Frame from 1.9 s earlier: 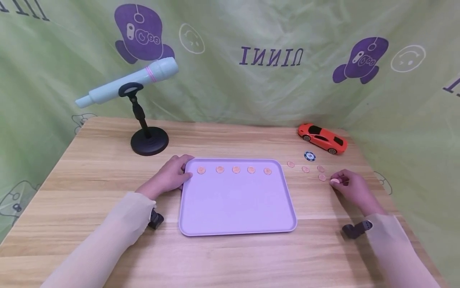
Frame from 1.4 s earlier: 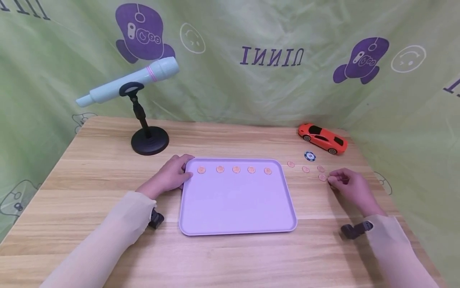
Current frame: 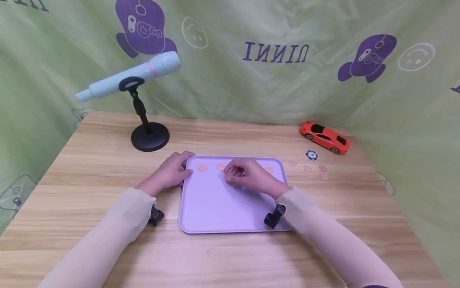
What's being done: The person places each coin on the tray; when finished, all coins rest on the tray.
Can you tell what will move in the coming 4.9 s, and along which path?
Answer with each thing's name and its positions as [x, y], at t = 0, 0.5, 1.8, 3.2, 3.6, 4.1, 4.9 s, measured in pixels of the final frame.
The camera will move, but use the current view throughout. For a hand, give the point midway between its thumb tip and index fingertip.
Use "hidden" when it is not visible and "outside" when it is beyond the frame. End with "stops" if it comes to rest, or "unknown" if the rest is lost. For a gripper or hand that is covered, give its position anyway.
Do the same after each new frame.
copper coin: [228, 177] [205, 184] [201, 189] stops
right hand: [226, 178] [204, 188] [199, 190] [291, 157] stops

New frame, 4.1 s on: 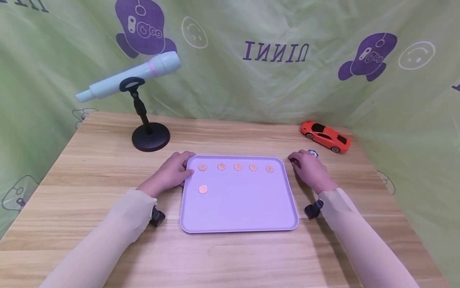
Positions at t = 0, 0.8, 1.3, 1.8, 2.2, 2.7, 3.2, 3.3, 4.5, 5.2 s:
copper coin: hidden [293, 159] [293, 158] [296, 159] [294, 150] [264, 159] [235, 177] [231, 180] [221, 188] [221, 189]
right hand: [291, 161] [291, 159] [291, 159] [296, 159] [294, 150] [263, 161] [235, 179] [230, 181] [221, 189] [222, 188]

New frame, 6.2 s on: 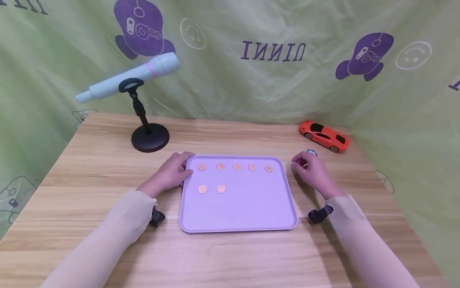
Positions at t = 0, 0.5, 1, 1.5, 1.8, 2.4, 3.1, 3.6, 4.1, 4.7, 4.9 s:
copper coin: [306, 167] [306, 167] [306, 168] [307, 170] [305, 171] [300, 168] [259, 176] [240, 187] [239, 189] stops
right hand: [294, 163] [304, 168] [305, 168] [305, 170] [305, 172] [301, 168] [260, 178] [239, 188] stops

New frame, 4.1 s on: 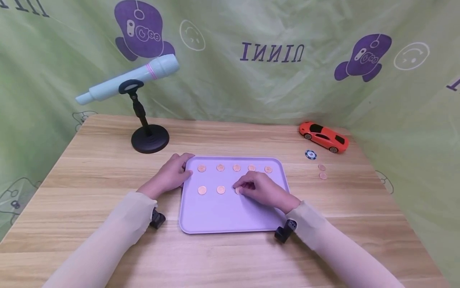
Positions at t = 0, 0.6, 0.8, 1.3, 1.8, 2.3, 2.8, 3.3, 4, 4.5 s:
right hand: [237, 191] [238, 190] [238, 190] [251, 184] [302, 172] [321, 175] [321, 172] [322, 174] [323, 175] [319, 176]

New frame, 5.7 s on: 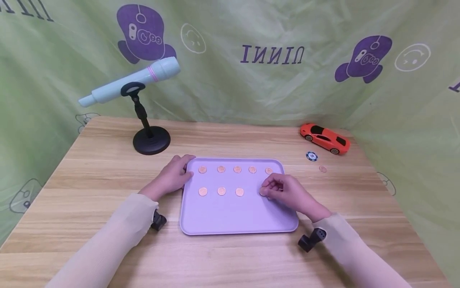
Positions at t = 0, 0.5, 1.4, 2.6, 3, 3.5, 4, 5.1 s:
right hand: [264, 192] [257, 194] [256, 193] [302, 172] [322, 167] [321, 169] [322, 169] [313, 169]

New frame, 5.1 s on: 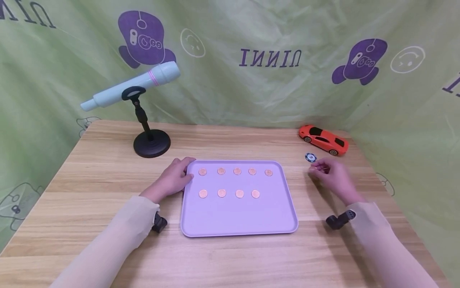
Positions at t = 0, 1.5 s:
copper coin: [313, 169] [273, 194]
right hand: [312, 170] [273, 196]

